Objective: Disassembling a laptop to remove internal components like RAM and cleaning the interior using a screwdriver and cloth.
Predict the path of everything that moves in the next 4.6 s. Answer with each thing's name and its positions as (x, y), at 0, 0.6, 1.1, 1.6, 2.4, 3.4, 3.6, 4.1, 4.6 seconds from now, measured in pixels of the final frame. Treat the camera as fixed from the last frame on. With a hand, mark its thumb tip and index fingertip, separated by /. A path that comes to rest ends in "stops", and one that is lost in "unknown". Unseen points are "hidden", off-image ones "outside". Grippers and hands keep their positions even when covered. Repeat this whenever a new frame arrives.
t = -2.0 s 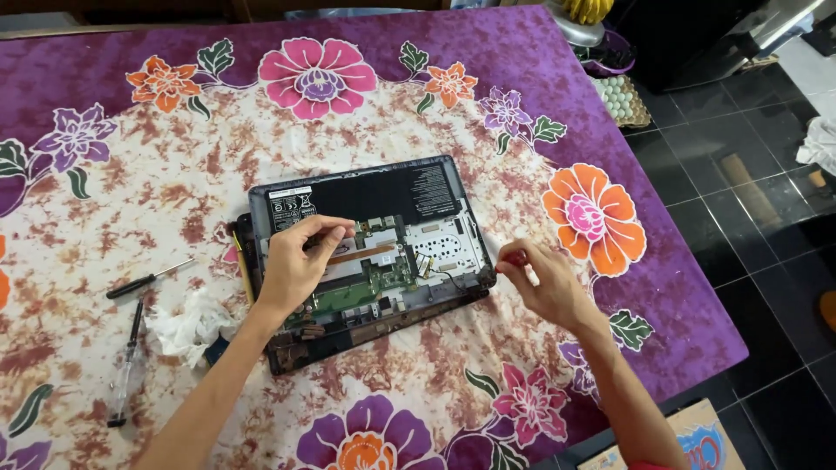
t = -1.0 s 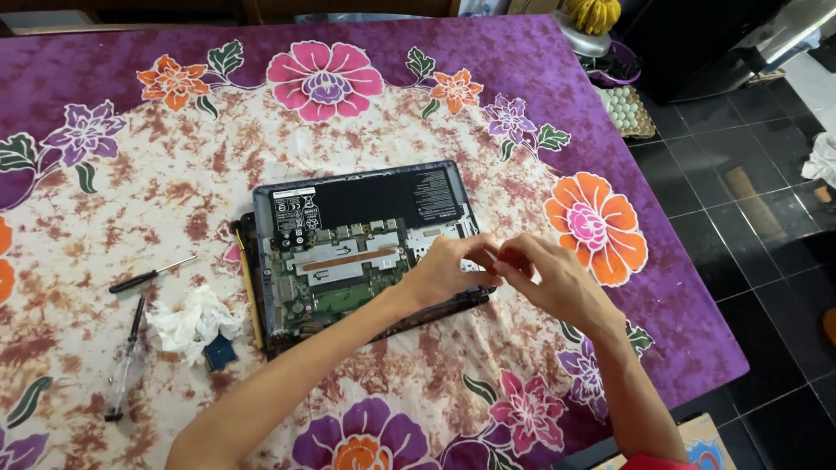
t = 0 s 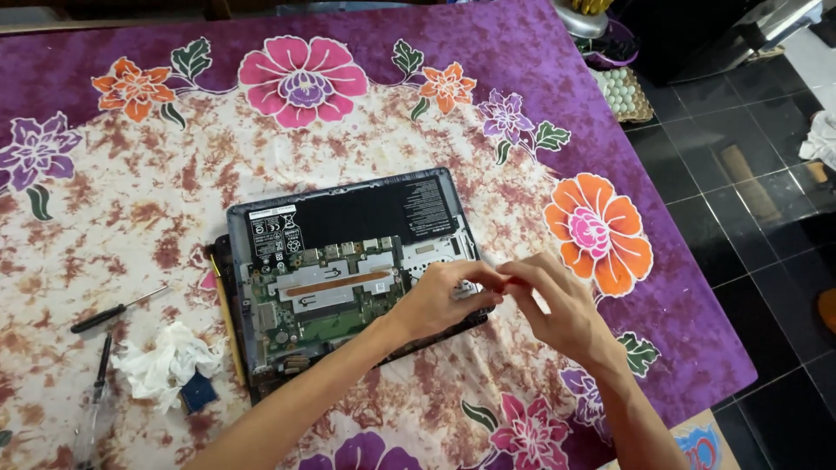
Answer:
red-handled screwdriver: (500, 283) (497, 286) (496, 295) (499, 285) (488, 292) (538, 269) stops
left hand: (505, 298)/(507, 288) (500, 303)/(501, 295) (504, 308)/(498, 299) (503, 303)/(503, 290) (499, 309)/(488, 291) (492, 274)/(489, 272) (492, 273)/(491, 270) (495, 280)/(493, 274) (496, 283)/(495, 276)
right hand: (509, 283)/(499, 270) (496, 290)/(506, 267) (492, 296)/(490, 288) (499, 285)/(496, 269) (484, 301)/(487, 289) (553, 259)/(547, 262) (543, 259)/(537, 265) (538, 256)/(532, 265) (545, 257)/(537, 263)

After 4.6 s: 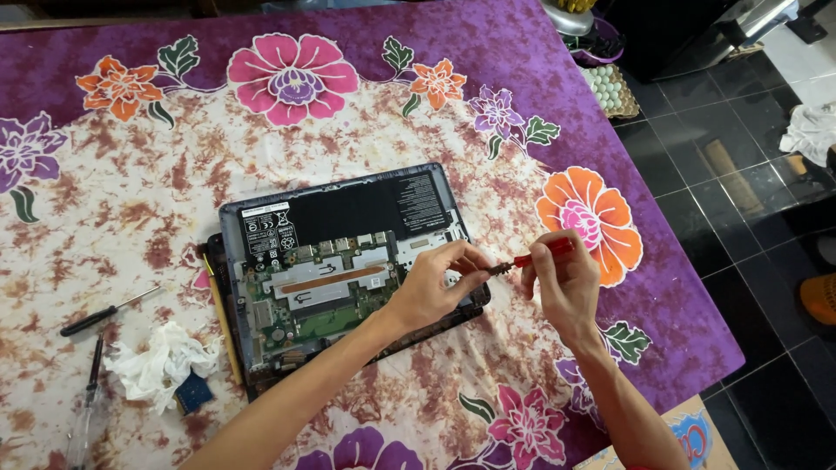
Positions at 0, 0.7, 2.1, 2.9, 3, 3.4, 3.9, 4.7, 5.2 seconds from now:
red-handled screwdriver: (525, 260) (524, 260) (514, 274) (512, 275) (512, 275) (511, 284) (501, 285) stops
left hand: (490, 274)/(489, 267) (490, 270)/(476, 272) (494, 275)/(490, 270) (494, 292)/(501, 282) (495, 291)/(500, 282) (493, 291)/(505, 279) (496, 295)/(496, 292) (498, 292)/(497, 289) (501, 301)/(496, 290)
right hand: (538, 247)/(531, 253) (539, 249)/(530, 254) (503, 279)/(505, 276) (503, 278)/(506, 277) (504, 279)/(507, 276) (505, 291)/(506, 287) (495, 294)/(498, 285) (499, 287)/(493, 278) (499, 286)/(498, 281)

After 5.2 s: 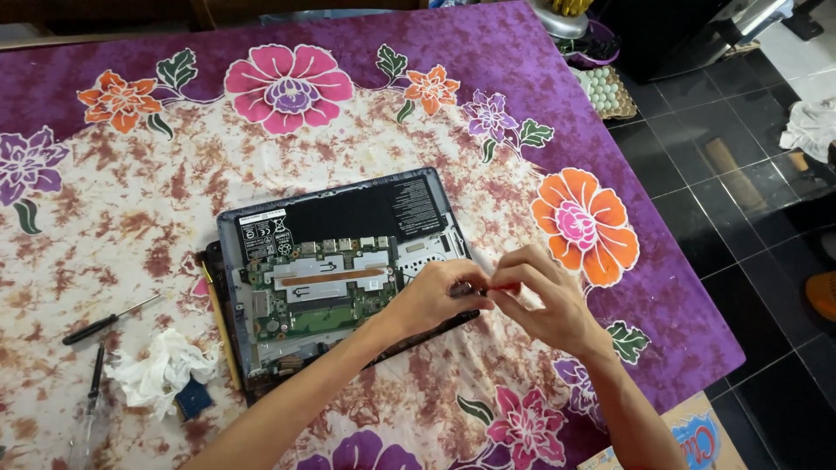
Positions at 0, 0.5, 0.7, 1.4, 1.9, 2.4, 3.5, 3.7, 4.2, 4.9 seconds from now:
red-handled screwdriver: (496, 287) (497, 283) (490, 282) (492, 282) (495, 281) (489, 279) (521, 264) (526, 269) (510, 268) (517, 249)
left hand: (495, 303)/(490, 293) (494, 300)/(489, 288) (492, 298)/(491, 290) (490, 292)/(489, 291) (491, 297)/(490, 290) (491, 294)/(490, 288) (490, 285)/(486, 281) (486, 277)/(482, 274) (490, 282)/(488, 276) (466, 249)/(472, 237)
right hand: (492, 288)/(491, 284) (493, 286)/(491, 277) (498, 278)/(489, 275) (493, 284)/(492, 284) (489, 286)/(491, 272) (490, 286)/(486, 271) (535, 253)/(543, 241) (541, 250)/(547, 237) (517, 252)/(525, 245) (537, 244)/(549, 242)

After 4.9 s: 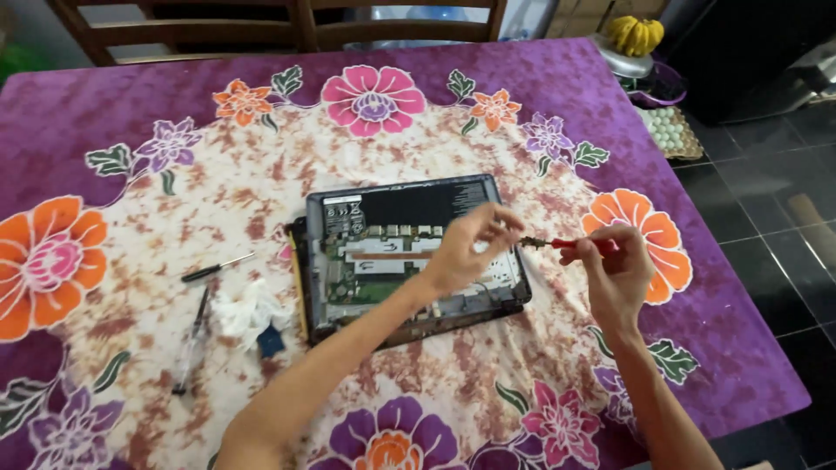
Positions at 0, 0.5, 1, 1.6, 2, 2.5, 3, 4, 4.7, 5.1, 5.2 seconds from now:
red-handled screwdriver: (564, 244) (469, 340) (428, 370) (427, 365) (427, 365) (426, 365) (280, 318) hidden (277, 325) stops
left hand: (518, 236)/(524, 226) (335, 253)/(338, 242) (322, 275)/(320, 254) (322, 293)/(325, 264) (322, 298)/(326, 274) (312, 308)/(320, 305) (238, 317)/(242, 293) (349, 280)/(346, 257) (348, 280)/(343, 260) (345, 256)/(345, 255) (346, 253)/(346, 257)
right hand: (584, 238)/(595, 238) (466, 351)/(476, 344) (431, 378)/(448, 372) (455, 266)/(452, 242) (445, 285)/(443, 267) (418, 375)/(422, 371) (256, 316)/(264, 284) (440, 272)/(435, 242) (435, 266)/(432, 250) (437, 244)/(433, 243) (436, 231)/(431, 232)

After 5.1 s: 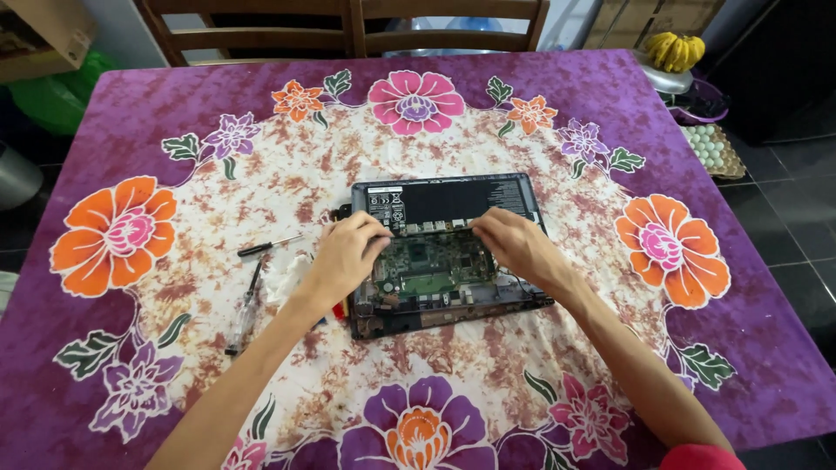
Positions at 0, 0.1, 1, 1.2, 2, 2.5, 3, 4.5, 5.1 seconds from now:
metal heatsink plate with copper pipe: (431, 232) (435, 233) (463, 274) (451, 274) (445, 265) (451, 296) (449, 300) (440, 282) (438, 279)
crumpled white tissue: (286, 278) (286, 278) (286, 278) (286, 278) (321, 236) (428, 241) (425, 249) (430, 309) (437, 305)
left hand: (390, 242)/(389, 242) (392, 238)/(391, 242) (448, 285)/(457, 257) (428, 299)/(445, 254) (418, 272)/(438, 252) (426, 274)/(439, 255) (429, 275)/(437, 257) (416, 274)/(474, 283) (416, 270)/(472, 276)
right hand: (477, 234)/(474, 234) (478, 222)/(472, 223) (378, 263)/(361, 240) (278, 308)/(276, 276) (327, 240)/(302, 219) (432, 276)/(418, 256) (439, 270)/(416, 262) (452, 342)/(422, 319) (465, 338)/(429, 321)

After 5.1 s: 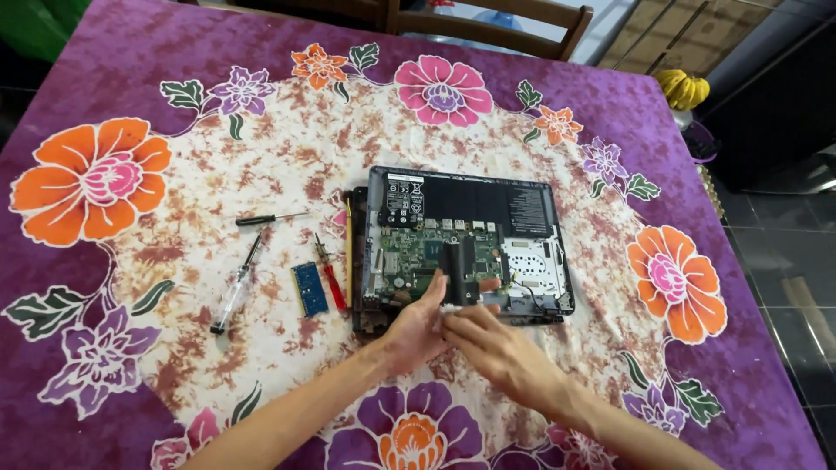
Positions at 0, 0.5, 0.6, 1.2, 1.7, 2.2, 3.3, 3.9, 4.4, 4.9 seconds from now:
metal heatsink plate with copper pipe: (458, 285) (460, 292) (459, 288) (462, 297) (461, 293) (469, 307) (429, 321) stops
crumpled white tissue: (451, 311) (477, 312) (467, 329) (480, 288) (474, 279) (485, 254) (467, 275) (458, 268) (461, 279) (468, 280)
left hand: (438, 272)/(494, 286) (443, 275)/(489, 281) (443, 274)/(486, 271) (447, 286)/(441, 269) (457, 281)/(456, 259) (464, 293)/(454, 271) (449, 287)/(454, 331) (449, 285)/(454, 327) (425, 278)/(460, 309) (427, 275)/(468, 309)
right hand: (476, 349)/(444, 327) (500, 346)/(470, 315) (496, 373)/(461, 340) (474, 297)/(460, 297) (486, 301)/(467, 295) (494, 284)/(471, 271) (465, 322)/(451, 300) (458, 314)/(451, 289) (470, 311)/(449, 307) (473, 315)/(454, 308)

